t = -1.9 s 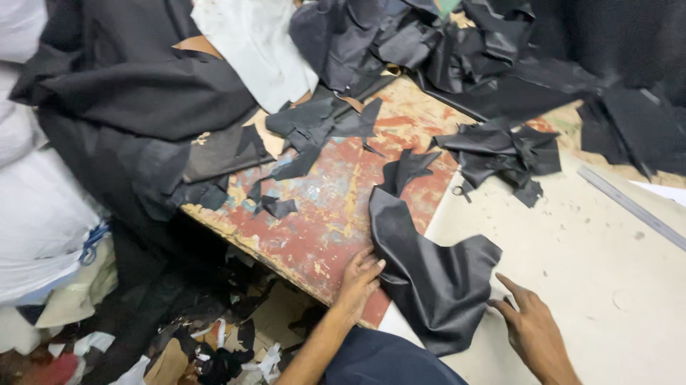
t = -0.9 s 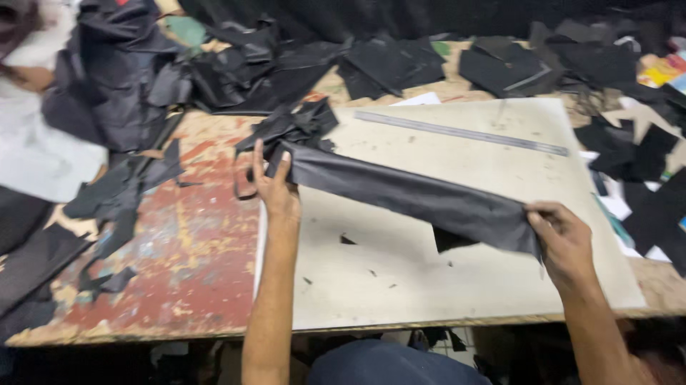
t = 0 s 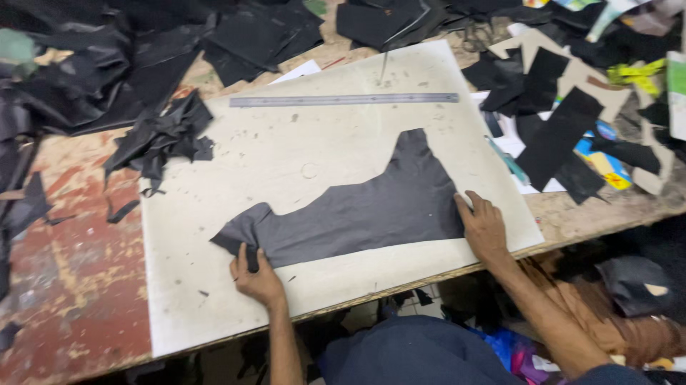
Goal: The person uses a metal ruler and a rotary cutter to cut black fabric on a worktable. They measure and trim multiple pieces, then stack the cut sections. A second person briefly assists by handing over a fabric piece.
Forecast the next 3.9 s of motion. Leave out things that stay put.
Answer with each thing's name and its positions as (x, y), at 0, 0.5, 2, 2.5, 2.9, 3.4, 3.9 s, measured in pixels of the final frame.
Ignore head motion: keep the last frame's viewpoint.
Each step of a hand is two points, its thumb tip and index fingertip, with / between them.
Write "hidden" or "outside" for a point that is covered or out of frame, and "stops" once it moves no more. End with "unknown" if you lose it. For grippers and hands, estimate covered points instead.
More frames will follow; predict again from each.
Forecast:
irregular black leather piece: (354, 217) (369, 214) (365, 237) stops
black rectangular template strip: (558, 138) (558, 138) (394, 197) (399, 204) (398, 197) stops
left hand: (262, 251)/(246, 245) (255, 254)/(243, 248) (423, 250)/(420, 206) (337, 229)/(333, 218) (334, 228)/(329, 208) (341, 252)/(332, 221) (341, 253)/(331, 219)
right hand: (471, 217)/(458, 195) (338, 264)/(347, 211) (444, 239)/(433, 231) (447, 184)/(446, 176) (446, 178)/(445, 156) (457, 189)/(451, 179) (456, 188)/(451, 175)

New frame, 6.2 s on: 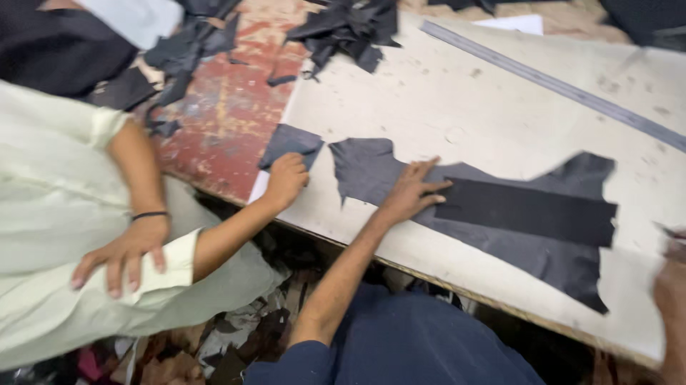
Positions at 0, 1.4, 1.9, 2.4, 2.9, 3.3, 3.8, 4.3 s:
teal utility cutter: hidden (626, 257) (522, 198) (464, 179) (585, 205) outside (602, 229) (609, 239)

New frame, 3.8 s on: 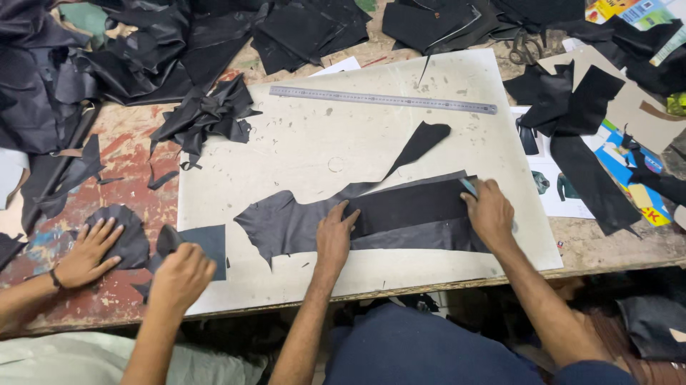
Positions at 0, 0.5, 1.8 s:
teal utility cutter: (469, 188) (479, 193) (381, 274)
left hand: (350, 227)/(356, 210) (352, 229)/(358, 211) (373, 189)/(369, 194)
right hand: (466, 189)/(471, 179) (466, 197)/(473, 183) (375, 276)/(372, 256)

